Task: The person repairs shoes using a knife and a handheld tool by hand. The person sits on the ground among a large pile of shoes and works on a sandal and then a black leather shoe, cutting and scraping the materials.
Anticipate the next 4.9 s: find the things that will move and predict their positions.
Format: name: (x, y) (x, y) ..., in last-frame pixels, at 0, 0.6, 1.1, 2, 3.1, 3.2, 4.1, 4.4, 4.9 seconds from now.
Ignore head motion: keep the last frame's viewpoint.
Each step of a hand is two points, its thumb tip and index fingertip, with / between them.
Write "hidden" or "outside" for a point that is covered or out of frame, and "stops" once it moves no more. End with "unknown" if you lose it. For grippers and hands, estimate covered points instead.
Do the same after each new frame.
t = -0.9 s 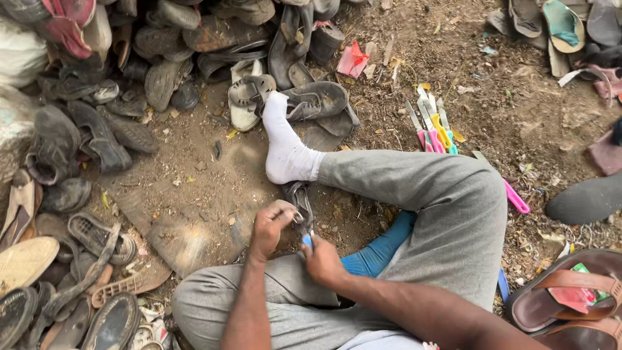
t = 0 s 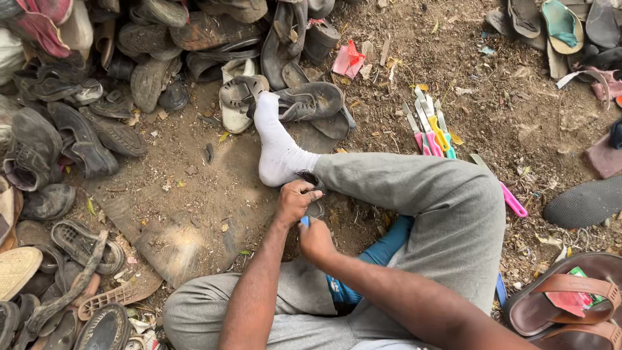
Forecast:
blue-handled knife: (304, 222) (320, 232) (301, 199) (306, 249) (308, 235) (314, 237) (321, 214) (332, 209) (403, 149)
worn brown sandal sole: (305, 187) (305, 201) (290, 211) (294, 208) stops
black rubber sole piece: (300, 220) (306, 222) (269, 203) (273, 203) (273, 227) (274, 228) (256, 219) (215, 247) (374, 189)
left hand: (321, 195)/(316, 192) (297, 225)/(295, 227) (289, 193)/(285, 198) (267, 190)/(273, 191) (277, 222)/(269, 226) (277, 226)/(269, 231) (268, 226)/(250, 223) (233, 237)/(224, 240) (328, 237)/(304, 219)
right hand: (301, 226)/(302, 228) (322, 239)/(324, 238) (302, 204)/(306, 206) (305, 259)/(310, 259) (314, 239)/(303, 230) (316, 243)/(304, 234) (331, 229)/(330, 203) (342, 224)/(350, 211) (395, 148)/(398, 150)

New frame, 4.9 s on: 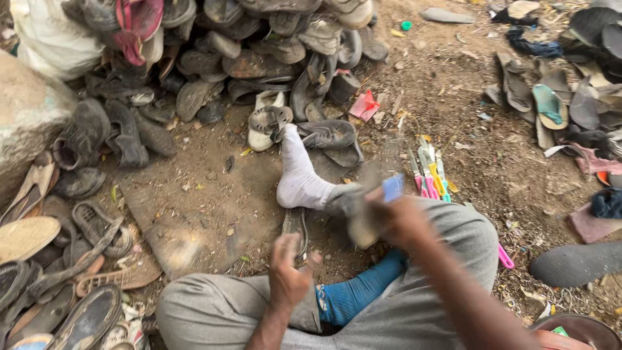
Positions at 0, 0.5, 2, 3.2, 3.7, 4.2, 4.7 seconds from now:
blue-handled knife: (391, 187) (365, 193) (264, 226) (283, 227) (269, 221) (276, 227) (271, 230)
worn brown sandal sole: (294, 229) (275, 235) hidden hidden hidden hidden hidden
grey ribbed shoe sole piece: (269, 119) (269, 119) (213, 214) (225, 216) (228, 215) (239, 211) (239, 213)
left hand: (314, 256)/(294, 237) (267, 247)/(272, 250) (236, 222)/(221, 218) (257, 223)/(252, 222) (258, 222)/(253, 225) (259, 222)/(254, 223) (261, 223)/(257, 228)
right hand: (384, 185)/(386, 187) (358, 207)/(354, 207) (260, 239)/(266, 250) (286, 230)/(293, 231) (278, 228)/(279, 227) (278, 229)/(284, 235) (271, 236)/(277, 244)

